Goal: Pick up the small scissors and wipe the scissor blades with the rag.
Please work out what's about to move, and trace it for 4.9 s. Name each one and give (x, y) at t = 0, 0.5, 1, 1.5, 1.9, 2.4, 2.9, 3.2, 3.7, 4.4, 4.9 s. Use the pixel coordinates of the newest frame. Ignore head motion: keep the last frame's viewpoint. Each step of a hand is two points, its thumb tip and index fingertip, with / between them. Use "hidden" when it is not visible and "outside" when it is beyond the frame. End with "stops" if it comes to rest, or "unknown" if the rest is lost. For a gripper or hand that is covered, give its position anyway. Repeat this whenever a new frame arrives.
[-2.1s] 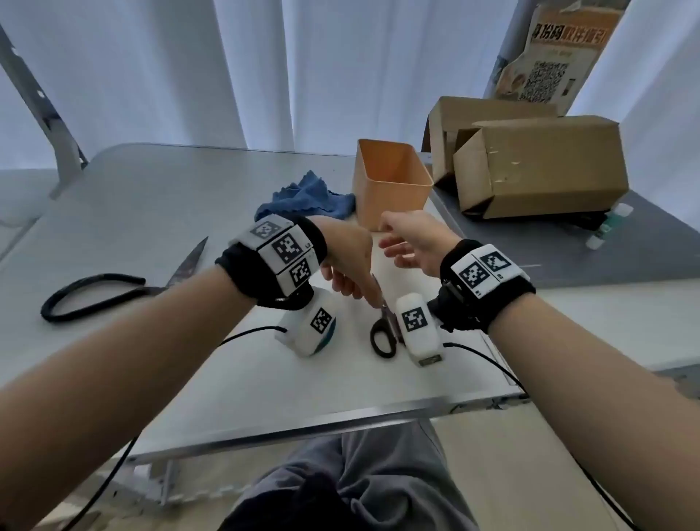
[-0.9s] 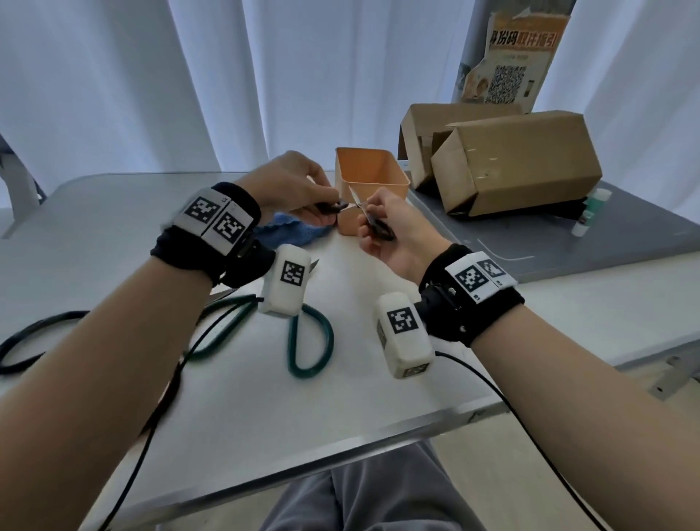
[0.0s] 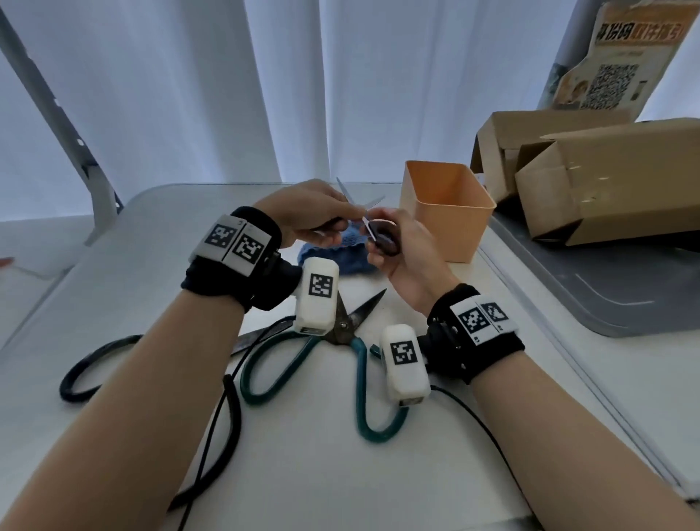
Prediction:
small black-handled scissors: (359, 214) (350, 211) (355, 213) (352, 219) (356, 219) (367, 219) (375, 212) (381, 222) (379, 222) (376, 216) (379, 216)
blue rag: (340, 251) (340, 251) (351, 252) (350, 255) (351, 257) (350, 256) (355, 245) stops
left hand: (370, 211)/(355, 226) (356, 206)/(347, 217) (361, 213)/(351, 221) (359, 218)/(348, 224) (362, 221)/(350, 225) (375, 223)/(358, 230) (383, 219)/(354, 220) (387, 234)/(359, 230) (383, 234)/(363, 233) (373, 227)/(361, 227) (376, 226)/(361, 227)
right hand: (380, 212)/(367, 216) (378, 231)/(366, 234) (373, 249)/(378, 242) (384, 258)/(372, 233) (382, 240)/(377, 230) (381, 230)/(386, 214) (396, 216)/(395, 203) (393, 219)/(395, 216) (395, 219)/(398, 214) (391, 218)/(397, 209) (394, 217)/(398, 205)

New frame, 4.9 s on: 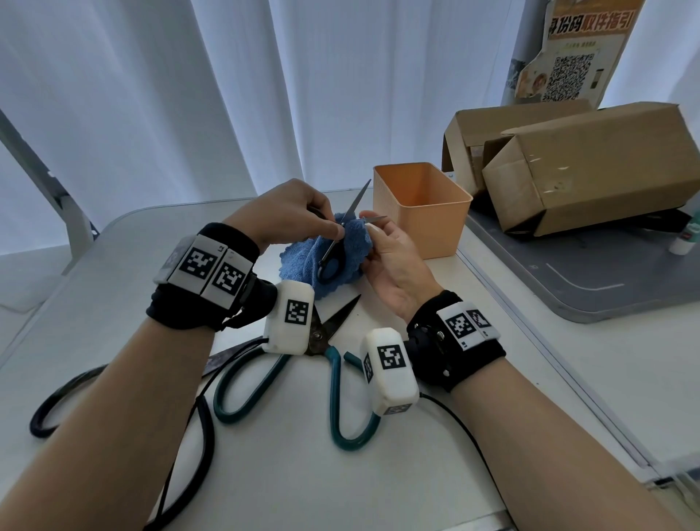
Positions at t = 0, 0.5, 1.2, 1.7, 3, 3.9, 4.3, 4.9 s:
small black-handled scissors: (343, 223) (344, 221) (344, 223) (342, 228) (344, 210) (345, 207) (308, 168) (336, 208)
blue rag: (322, 257) (323, 256) (323, 256) (324, 258) (329, 254) (330, 253) (335, 250) (336, 255)
left hand: (342, 234)/(327, 236) (343, 232)/(331, 229) (344, 233)/(330, 232) (341, 239)/(334, 234) (344, 215)/(340, 208) (341, 206)/(344, 206) (300, 165)/(306, 161) (329, 205)/(338, 204)

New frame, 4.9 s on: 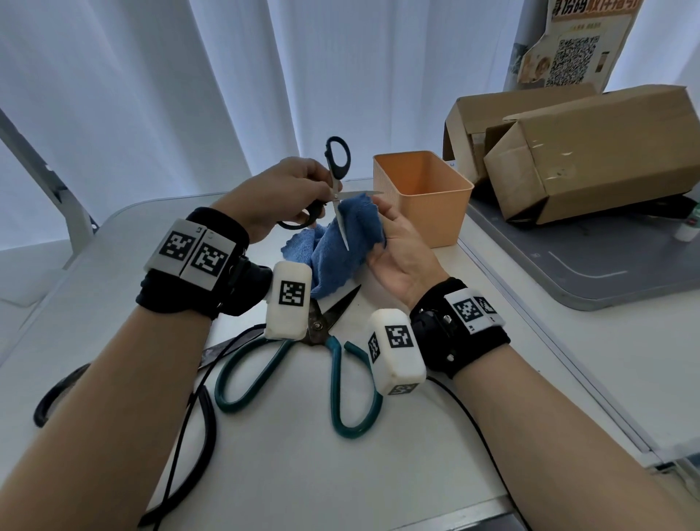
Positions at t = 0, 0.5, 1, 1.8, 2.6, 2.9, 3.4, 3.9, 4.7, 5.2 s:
small black-handled scissors: (335, 197) (353, 200) (353, 200) (354, 200) (356, 202) (353, 202) stops
left hand: (328, 194)/(337, 193) (338, 203)/(349, 203) (338, 201)/(350, 201) stops
right hand: (363, 209)/(364, 198) (355, 215)/(357, 209) (357, 211)/(355, 205) (356, 210)/(358, 200) (356, 212)/(356, 205) (353, 213)/(354, 207) (352, 214)/(353, 208) (349, 220)/(349, 212) stops

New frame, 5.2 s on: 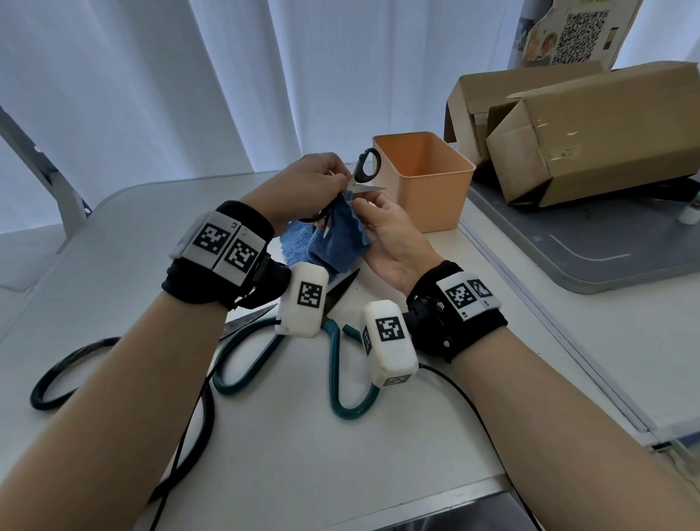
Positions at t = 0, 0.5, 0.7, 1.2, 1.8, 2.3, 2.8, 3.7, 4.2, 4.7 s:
small black-handled scissors: (350, 187) (346, 182) (341, 180) (332, 174) (320, 168) (323, 171) (338, 178) (341, 184) (338, 187) (335, 179)
left hand: (339, 179)/(353, 185) (338, 179)/(347, 183) (334, 175)/(342, 177) (327, 165)/(335, 169) (314, 161)/(321, 161) (319, 163)/(327, 166) (336, 174)/(341, 177) (338, 181)/(339, 184) (337, 181)/(337, 184) (334, 172)/(337, 174)
right hand: (346, 202)/(347, 191) (347, 197)/(351, 193) (344, 205)/(348, 192) (345, 196)/(352, 194) (350, 234)/(355, 201) (355, 213)/(362, 185) (350, 195)/(351, 189) (341, 207)/(341, 199) (342, 210)/(343, 194) (355, 193)/(358, 202)

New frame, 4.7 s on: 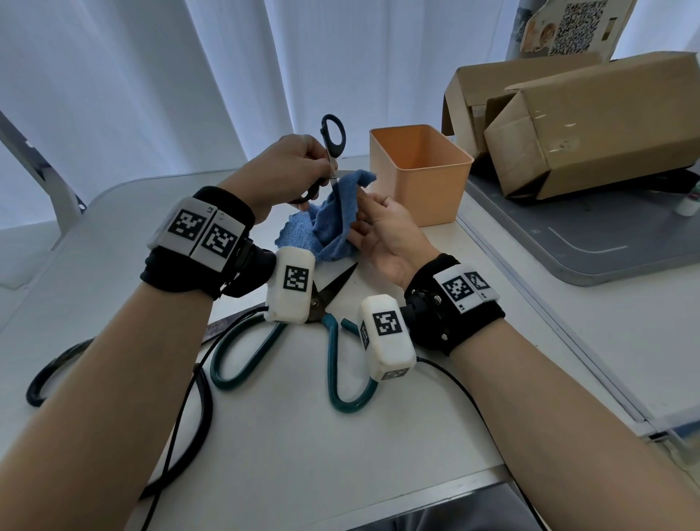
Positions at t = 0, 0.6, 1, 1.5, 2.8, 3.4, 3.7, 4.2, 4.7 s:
blue rag: (326, 221) (334, 216) (339, 210) (335, 215) (333, 221) stops
right hand: (353, 186)/(356, 196) (355, 201)/(352, 184) (349, 198)/(346, 188) (346, 208)/(344, 193) (340, 210)/(338, 195) (339, 214)/(337, 197) (340, 216)/(337, 200) stops

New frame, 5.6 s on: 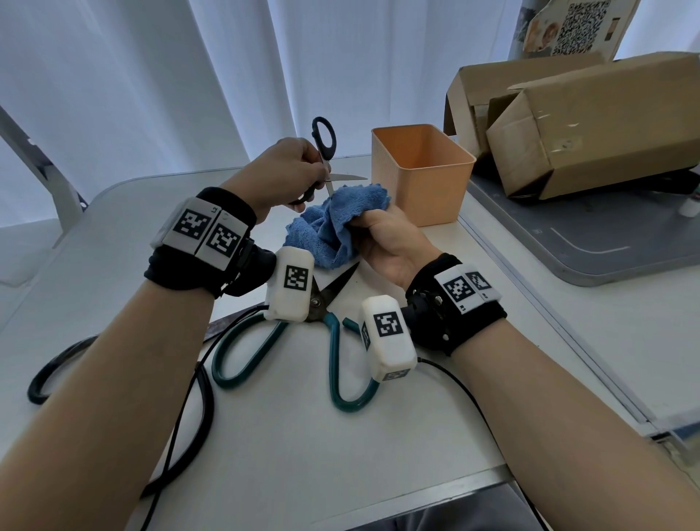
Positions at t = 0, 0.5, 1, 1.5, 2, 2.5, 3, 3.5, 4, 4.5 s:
small black-handled scissors: (327, 176) (326, 175) (325, 176) (320, 168) (314, 162) (318, 169) (333, 180) (342, 183) stops
blue rag: (332, 222) (333, 223) (333, 223) (333, 223) (342, 219) (346, 211) (341, 219) (340, 232) (341, 231) (340, 226)
left hand: (324, 169)/(327, 170) (324, 168)/(327, 170) (321, 169)/(325, 171) (315, 160)/(318, 161) (309, 153)/(314, 154) (314, 160)/(318, 161) (327, 173)/(333, 174) (340, 180)/(343, 180) stops
right hand: (341, 220)/(336, 202) (340, 218)/(338, 202) (344, 223)/(335, 203) (339, 214)/(337, 206) (364, 208)/(356, 196) (360, 210)/(362, 186) (355, 201)/(346, 193) stops

